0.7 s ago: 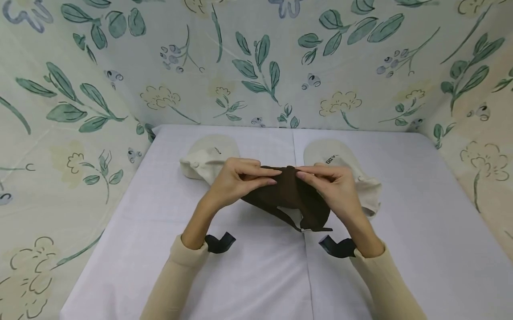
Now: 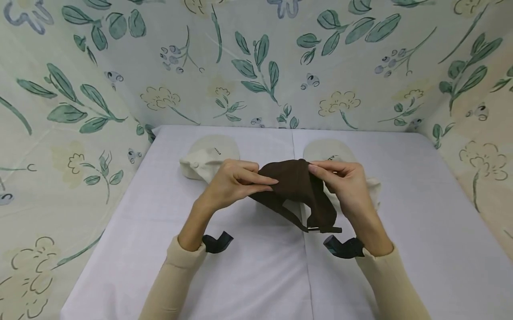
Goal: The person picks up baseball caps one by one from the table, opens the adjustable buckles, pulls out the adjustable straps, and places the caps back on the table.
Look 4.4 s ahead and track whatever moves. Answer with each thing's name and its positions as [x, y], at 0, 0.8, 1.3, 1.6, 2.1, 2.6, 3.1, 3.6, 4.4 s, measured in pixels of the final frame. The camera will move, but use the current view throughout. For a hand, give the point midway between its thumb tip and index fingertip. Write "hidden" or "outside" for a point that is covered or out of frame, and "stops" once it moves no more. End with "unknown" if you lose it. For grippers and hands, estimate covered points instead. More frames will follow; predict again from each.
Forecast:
dark brown baseball cap: [293, 187] [287, 184] [278, 178] [274, 173] [283, 178] [285, 177] [275, 168] stops
left hand: [276, 187] [272, 175] [263, 165] [261, 164] [268, 174] [287, 184] [295, 189] [305, 185] [305, 182]
right hand: [313, 166] [301, 188] [292, 183] [300, 179] [313, 181] [311, 172] [299, 151] [303, 144] [299, 146]

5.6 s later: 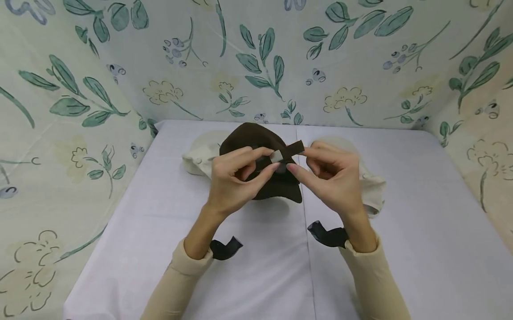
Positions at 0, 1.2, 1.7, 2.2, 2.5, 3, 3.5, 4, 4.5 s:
dark brown baseball cap: [263, 164] [267, 184] stops
left hand: [278, 161] [274, 159] [279, 160] [279, 159] [280, 161] [280, 161] [275, 152] stops

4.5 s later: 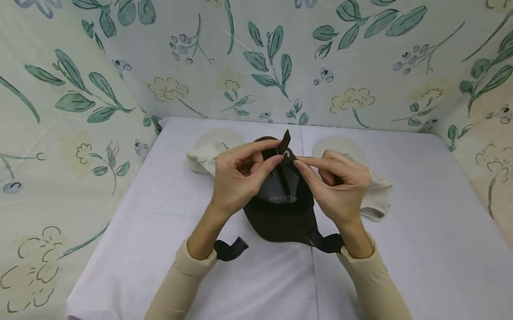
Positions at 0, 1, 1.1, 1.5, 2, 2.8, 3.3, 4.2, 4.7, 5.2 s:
left hand: [284, 152] [287, 161] [288, 161] [290, 163] [289, 156] [284, 156] [281, 157] [283, 158] stops
right hand: [303, 163] [310, 158] [311, 158] [312, 157] [314, 156] [302, 160] [298, 160] [296, 164] [300, 161] [305, 158]

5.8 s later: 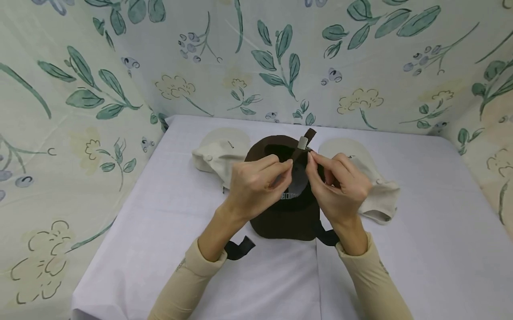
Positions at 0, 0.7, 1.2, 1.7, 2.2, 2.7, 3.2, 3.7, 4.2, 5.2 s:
left hand: [294, 166] [289, 162] [291, 160] [296, 167] [292, 165] [282, 156] [286, 163] [274, 150] [270, 156] [269, 163]
right hand: [316, 156] [310, 158] [309, 156] [319, 153] [332, 146] [328, 147] [329, 146] [325, 156] [327, 165] [314, 212]

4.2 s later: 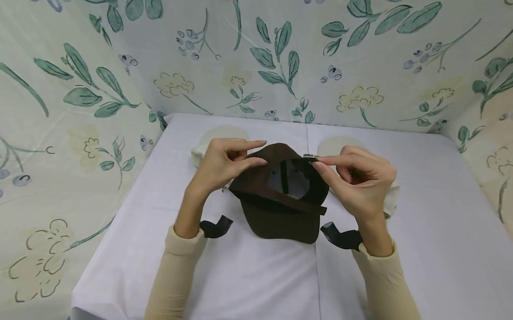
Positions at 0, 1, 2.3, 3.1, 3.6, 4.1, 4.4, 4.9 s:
dark brown baseball cap: [281, 192] [277, 196] [285, 206] [282, 201] [278, 198] [279, 195] [283, 184] [288, 150]
left hand: [269, 155] [268, 162] [272, 189] [280, 175] [279, 174] [281, 168] [286, 156] [293, 120]
right hand: [325, 164] [312, 211] [299, 174] [303, 172] [303, 177] [303, 172] [306, 161] [310, 125]

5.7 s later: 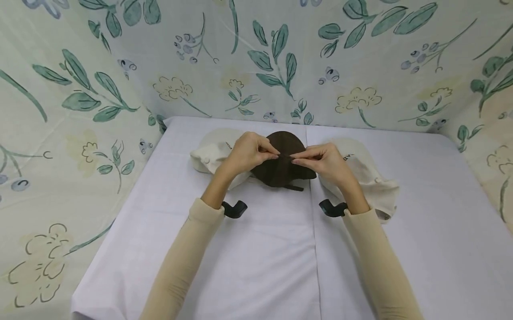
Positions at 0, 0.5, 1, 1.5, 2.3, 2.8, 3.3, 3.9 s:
left hand: [282, 156] [280, 169] [279, 173] [283, 173] [294, 171] [324, 171] [358, 175] [372, 182]
right hand: [298, 160] [296, 172] [294, 176] [298, 177] [313, 172] [351, 170] [388, 177] [401, 185]

